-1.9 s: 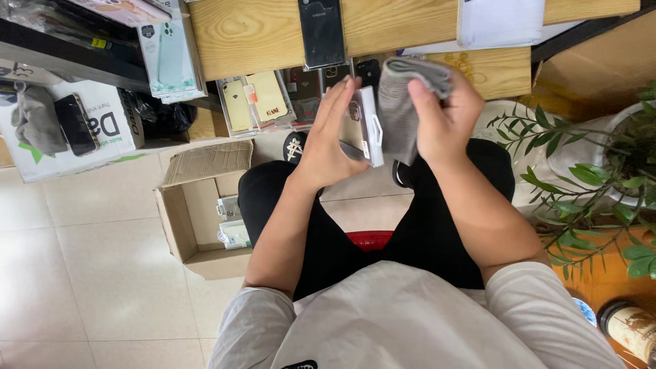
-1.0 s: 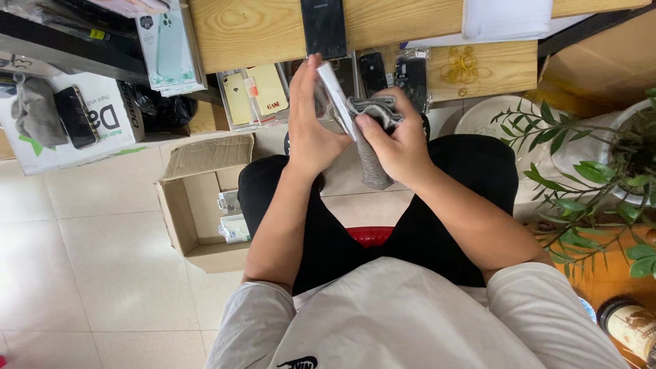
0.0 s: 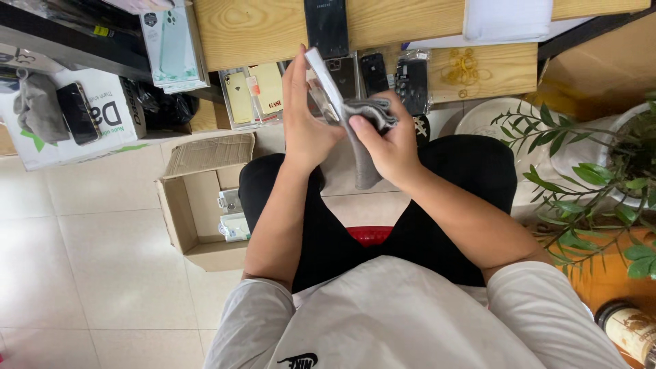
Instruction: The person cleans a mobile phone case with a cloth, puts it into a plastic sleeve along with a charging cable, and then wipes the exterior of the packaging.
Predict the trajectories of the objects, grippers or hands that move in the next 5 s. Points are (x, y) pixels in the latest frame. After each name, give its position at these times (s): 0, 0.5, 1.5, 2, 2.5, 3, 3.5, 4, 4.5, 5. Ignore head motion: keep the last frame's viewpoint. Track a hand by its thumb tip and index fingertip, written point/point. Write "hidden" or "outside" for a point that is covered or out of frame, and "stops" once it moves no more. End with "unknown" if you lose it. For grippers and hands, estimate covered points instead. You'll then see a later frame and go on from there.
folded grey cloth: (367, 133) (363, 84) (351, 91) (331, 69) (325, 120) (376, 51) (327, 104) (323, 128) (363, 80) (366, 90)
white IRIS phone case package: (326, 90) (354, 146) (292, 58) (331, 86) (279, 62) (347, 98) (328, 90) (313, 71) (320, 47) (287, 44)
clear black-edged phone case in plastic tray: hidden hidden hidden hidden hidden (337, 99) (329, 81) (322, 64) (315, 46) (286, 39)
left hand: (354, 115)/(301, 50) (328, 120)/(349, 74) (238, 30)/outside (297, 61)/(326, 42) (223, 39)/(282, 5) (337, 56)/(321, 25) (308, 44)/(300, 24) (285, 31)/(280, 17) (276, 40)/(303, 30) (262, 54)/(297, 12)
right hand: (356, 117)/(366, 109) (368, 92)/(365, 71) (360, 105)/(351, 95) (321, 95)/(308, 73) (325, 147)/(303, 137) (380, 55)/(377, 35) (342, 110)/(321, 97) (340, 129)/(319, 122) (364, 84)/(357, 70) (369, 75)/(369, 75)

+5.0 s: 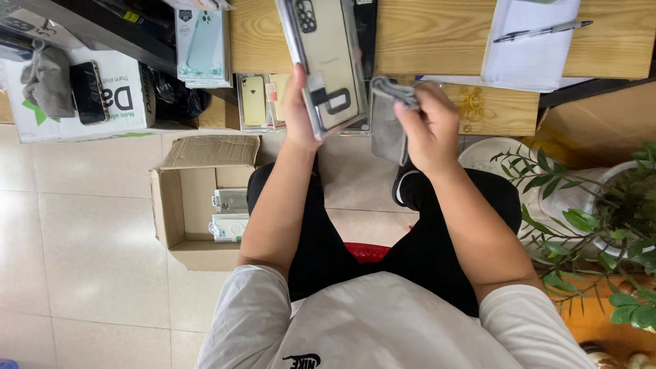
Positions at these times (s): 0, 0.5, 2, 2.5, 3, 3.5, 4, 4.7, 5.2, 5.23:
folded grey cloth: (392, 115) (413, 73) (402, 61) (360, 122) (385, 121) (436, 52) (460, 37) stops
white IRIS phone case package: (325, 62) (390, 71) (376, 114) (329, 75) (310, 66) (356, 88) (369, 74) (368, 79) (370, 83) (371, 83)
clear black-edged phone case in plastic tray: (325, 57) hidden hidden (333, 76) (314, 67) (361, 95) hidden hidden hidden hidden
left hand: (302, 68)/(337, 34) (404, 114)/(385, 61) (360, 95)/(390, 84) (283, 61)/(353, 42) (263, 55)/(327, 26) (330, 90)/(366, 58) (391, 112)/(360, 47) (395, 98)/(375, 57) (395, 104)/(380, 63) (398, 103)/(379, 62)
right hand: (398, 102)/(396, 102) (419, 83)/(411, 65) (359, 116)/(376, 67) (333, 145)/(317, 143) (388, 119)/(385, 109) (433, 54)/(460, 17) (413, 60)/(421, 40) (403, 75)/(404, 61) (405, 88)/(409, 72) (406, 86)/(410, 72)

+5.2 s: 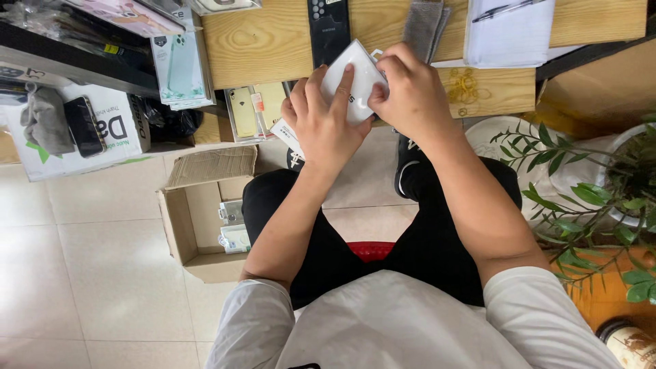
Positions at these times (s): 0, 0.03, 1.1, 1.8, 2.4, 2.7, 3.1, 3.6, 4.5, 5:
white IRIS phone case package: (344, 87) (345, 87) (350, 80) (346, 86) (343, 90) (349, 98) (341, 106) (337, 103) (339, 103) (345, 100)
left hand: (373, 105)/(349, 66) (375, 103)/(349, 66) (373, 114)/(342, 58) (364, 113)/(347, 65) (369, 104)/(348, 74) (339, 92)/(323, 77) (321, 89)/(307, 104) (313, 99)/(305, 115) (315, 90)/(306, 101) (346, 97)/(337, 83)
right hand: (381, 86)/(382, 70) (382, 85)/(383, 71) (407, 51)/(405, 48) (392, 74)/(374, 72) (382, 76)/(396, 69) (375, 83)/(381, 84) (354, 98)/(376, 103) (347, 107)/(361, 93) (352, 102)/(376, 104) (364, 93)/(376, 98)

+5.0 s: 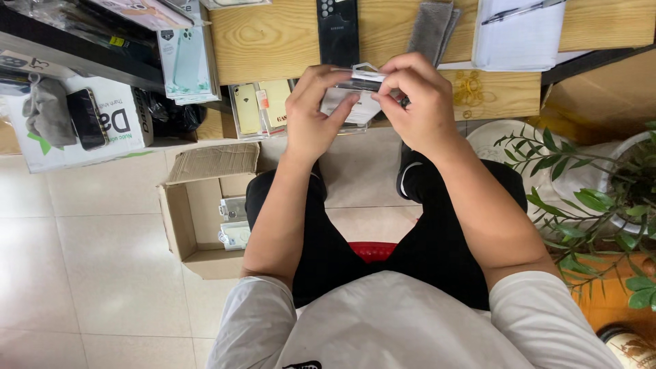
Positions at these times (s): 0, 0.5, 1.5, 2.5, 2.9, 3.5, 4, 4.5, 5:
white IRIS phone case package: (355, 94) (356, 85) (367, 101) (365, 94) (366, 93) (356, 94) (357, 91) stops
left hand: (356, 91)/(348, 77) (346, 93)/(352, 99) (386, 150)/(365, 64) (384, 141)/(356, 56) (391, 136)/(356, 57) (379, 107)/(352, 94) (373, 103)/(359, 96) (374, 100)/(363, 101) (373, 99)/(366, 102)
right hand: (374, 88)/(386, 93) (377, 83)/(380, 90) (392, 102)/(386, 99) (370, 97)/(369, 92) (372, 99)/(371, 97) (365, 102)/(363, 92) (368, 98)/(369, 91) (372, 103)/(376, 98) (372, 102)/(376, 97)

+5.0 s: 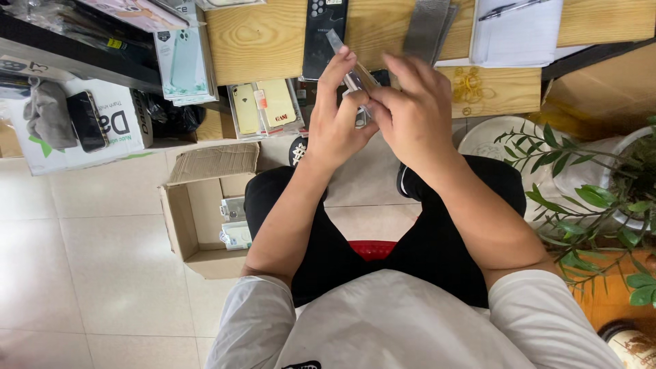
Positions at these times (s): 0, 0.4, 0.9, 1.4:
white IRIS phone case package: (354, 85) (356, 87) (323, 100) (325, 94)
clear black-edged phone case in plastic tray: hidden hidden (384, 62) (415, 37)
left hand: (371, 96)/(363, 100) (391, 118)/(343, 46) (376, 116)/(353, 50) (368, 113)/(350, 56)
right hand: (370, 99)/(374, 94) (376, 94)/(375, 95) (438, 39)/(439, 37) (453, 21)/(462, 18)

